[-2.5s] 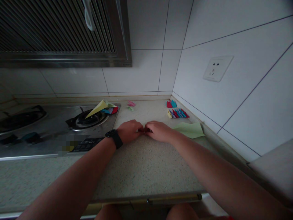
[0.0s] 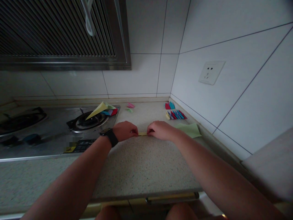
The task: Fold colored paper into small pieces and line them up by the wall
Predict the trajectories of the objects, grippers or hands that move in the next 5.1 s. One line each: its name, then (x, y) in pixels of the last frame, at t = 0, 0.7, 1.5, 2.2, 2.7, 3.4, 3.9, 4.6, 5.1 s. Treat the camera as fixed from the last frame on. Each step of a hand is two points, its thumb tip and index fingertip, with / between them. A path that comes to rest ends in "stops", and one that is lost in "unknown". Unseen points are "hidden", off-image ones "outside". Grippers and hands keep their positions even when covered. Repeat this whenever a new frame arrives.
small yellow folded paper: (142, 133) (143, 126) (143, 125) (143, 127) (143, 127) (142, 125) stops
left hand: (137, 135)/(137, 135) (143, 127)/(142, 128) (144, 126)/(143, 127) (145, 128)/(145, 128) (145, 128)/(145, 129) (143, 124)/(142, 127) (141, 122)/(140, 125) stops
right hand: (150, 134)/(149, 135) (147, 125)/(146, 126) (146, 123)/(145, 124) (146, 125)/(145, 125) (146, 127)/(146, 126) (146, 123)/(145, 123) (144, 123)/(142, 121) stops

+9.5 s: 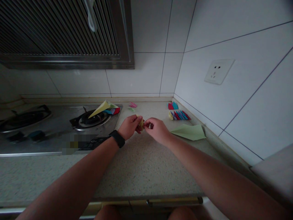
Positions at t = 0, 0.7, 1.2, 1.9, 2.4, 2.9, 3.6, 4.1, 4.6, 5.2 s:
small yellow folded paper: (141, 124) (141, 123) (141, 121) (141, 120) (140, 120) (142, 117) (139, 119) (137, 118) (157, 105) (165, 114)
left hand: (143, 117)/(143, 123) (145, 118)/(143, 124) (142, 116)/(144, 120) (138, 114)/(143, 117) (137, 115)/(144, 116) (137, 114)/(138, 116) (136, 114)/(136, 115) (134, 113)/(135, 113) (138, 123)/(140, 123) (141, 128)/(142, 129)
right hand: (145, 127)/(144, 127) (145, 128)/(143, 129) (147, 125)/(146, 124) (147, 123)/(145, 127) (147, 124)/(147, 128) (150, 121)/(151, 123) (150, 126)/(146, 125) (149, 128)/(142, 126) (161, 122)/(158, 113) (166, 124)/(167, 119)

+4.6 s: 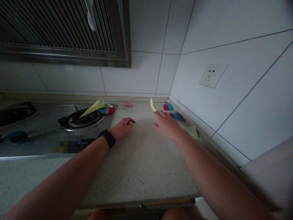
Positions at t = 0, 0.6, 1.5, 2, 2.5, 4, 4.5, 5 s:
small yellow folded paper: (153, 106) (161, 114) (162, 116) stops
left hand: (133, 124)/(136, 123) (136, 129)/(137, 130) (138, 131)/(138, 131) (138, 131)/(139, 131) (138, 132)/(139, 131) (141, 132)/(141, 125) (135, 119)/(138, 115) (134, 98)/(133, 103)
right hand: (156, 123)/(154, 114) (161, 125)/(162, 119) (161, 127)/(163, 122) (159, 127)/(163, 123) (160, 126)/(163, 123) (144, 139)/(141, 131) (143, 137)/(140, 131) (140, 135)/(140, 131)

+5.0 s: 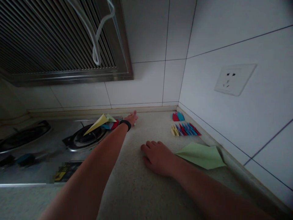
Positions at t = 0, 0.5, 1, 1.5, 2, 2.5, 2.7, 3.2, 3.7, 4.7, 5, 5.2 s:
small pink folded paper: (136, 117) (140, 116) (145, 140) (145, 141) (145, 141) (145, 143) (145, 145) (145, 145) (143, 145) (142, 146) (143, 149) (142, 148)
left hand: (138, 111)/(138, 115) (131, 108)/(139, 112) (144, 137)/(145, 135) (145, 140)/(141, 128) (148, 144)/(148, 143) (148, 144)/(149, 143) (148, 144)/(149, 144) (148, 144)/(148, 145) (147, 141)/(147, 145) (144, 139)/(144, 142) (146, 140)/(145, 146) (146, 141)/(146, 148)
right hand: (144, 159)/(144, 152) (145, 157)/(144, 150) (150, 141)/(151, 145) (150, 143)/(149, 144) (149, 142)/(149, 143) (148, 143)/(149, 144) (148, 143)/(149, 145) (149, 143)/(150, 147) (147, 147)/(145, 149) (144, 151)/(142, 153) (144, 152)/(143, 155) (145, 153)/(143, 157)

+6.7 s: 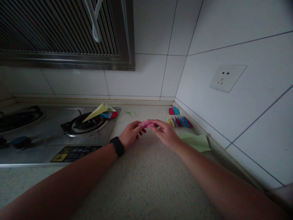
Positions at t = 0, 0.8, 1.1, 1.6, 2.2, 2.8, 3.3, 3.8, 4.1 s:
small pink folded paper: (147, 125) (148, 128) (149, 129) (151, 129) (150, 130) (152, 129) stops
left hand: (145, 124)/(147, 127) (147, 128)/(147, 129) (150, 129)/(147, 130) (150, 131)/(148, 132) (151, 133)/(147, 135) (151, 134)/(149, 137) (149, 132)/(149, 135) (149, 132)/(148, 135) (150, 131)/(149, 134)
right hand: (151, 127)/(147, 121) (150, 128)/(150, 127) (150, 128)/(150, 129) (151, 125)/(150, 129) (151, 125)/(151, 130) (153, 124)/(153, 127) stops

